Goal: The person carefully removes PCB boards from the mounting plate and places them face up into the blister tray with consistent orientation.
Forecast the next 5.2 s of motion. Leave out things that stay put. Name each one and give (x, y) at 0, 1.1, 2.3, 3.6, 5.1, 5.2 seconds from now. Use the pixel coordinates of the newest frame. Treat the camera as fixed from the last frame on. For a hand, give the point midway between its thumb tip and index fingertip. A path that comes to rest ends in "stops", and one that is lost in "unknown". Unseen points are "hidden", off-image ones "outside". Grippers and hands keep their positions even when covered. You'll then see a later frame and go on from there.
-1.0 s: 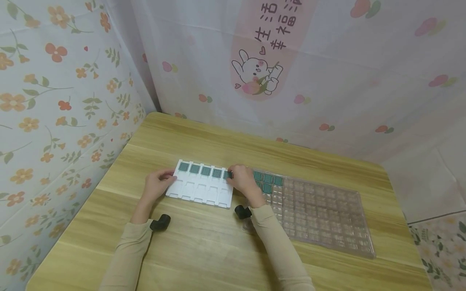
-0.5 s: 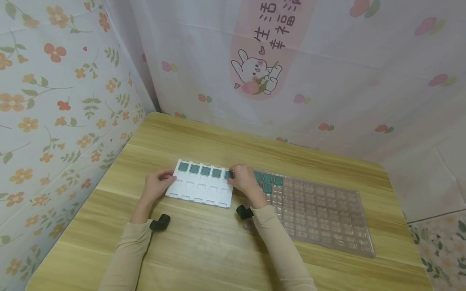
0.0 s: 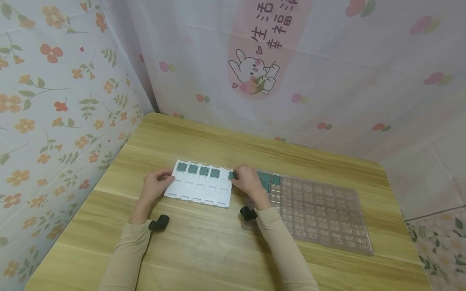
small green square PCB: (233, 175) (249, 180) (274, 186) (276, 188) hidden hidden
right hand: (236, 177) (251, 181) (277, 188) (280, 190) (258, 181) (255, 181)

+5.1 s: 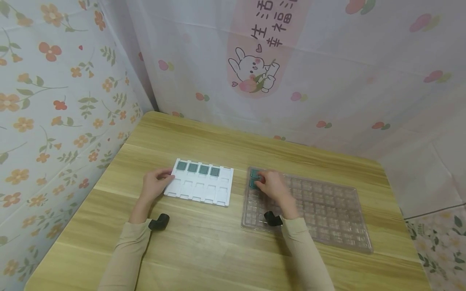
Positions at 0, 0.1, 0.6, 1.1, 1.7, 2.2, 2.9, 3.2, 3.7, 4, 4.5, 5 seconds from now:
small green square PCB: (215, 171) (215, 171) (215, 171) (215, 171) (215, 171) (215, 171) (214, 171) (215, 171) (215, 171) (217, 171) (224, 173) (232, 175)
right hand: (258, 179) (255, 180) (243, 175) (231, 172) (223, 172) (219, 171) (218, 172) (218, 172) (218, 172) (220, 172) (227, 174) (235, 176)

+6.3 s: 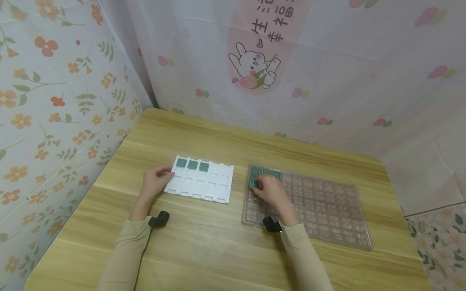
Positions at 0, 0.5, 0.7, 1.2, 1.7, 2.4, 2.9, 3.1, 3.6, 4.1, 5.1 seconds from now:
right hand: (257, 186) (257, 191) (257, 192) (257, 192) (257, 191) (245, 181) (232, 175) (227, 174) (218, 171) (215, 170) (208, 168)

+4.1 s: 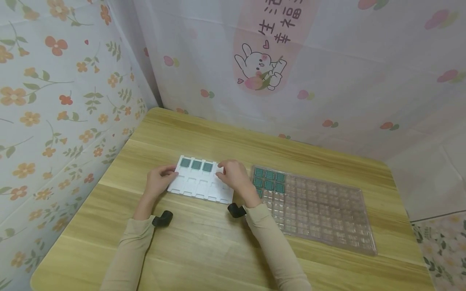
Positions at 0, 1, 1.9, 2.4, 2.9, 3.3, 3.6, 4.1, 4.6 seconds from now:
small green square PCB: (208, 167) (208, 167) (208, 167) (207, 167) (208, 166) (212, 167) (216, 168) (226, 171) (241, 176)
right hand: (219, 171) (212, 169) (210, 168) (210, 169) (210, 168) (214, 168) (218, 170) (228, 172) (243, 177)

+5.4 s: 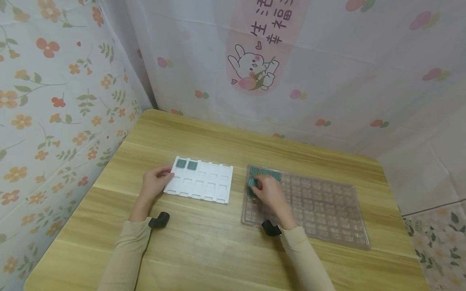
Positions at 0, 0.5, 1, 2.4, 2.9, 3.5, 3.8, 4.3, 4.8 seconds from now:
small green square PCB: (253, 183) (260, 191) (263, 193) (264, 193) hidden hidden hidden (264, 194) (264, 194)
right hand: (255, 184) (263, 192) (266, 196) (266, 194) (259, 188) (247, 179) (238, 173) (224, 168) (215, 165)

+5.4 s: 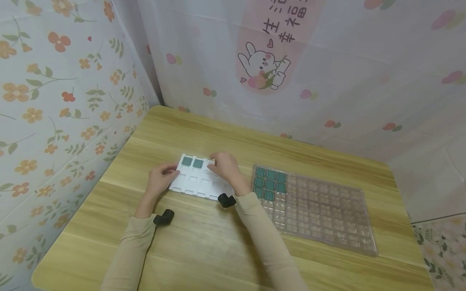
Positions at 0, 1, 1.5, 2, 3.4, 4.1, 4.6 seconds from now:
small green square PCB: (198, 163) (198, 163) (198, 163) (198, 163) (220, 166) (250, 176) (271, 186)
right hand: (211, 162) (202, 163) (201, 164) (201, 165) (222, 168) (251, 177) (273, 188)

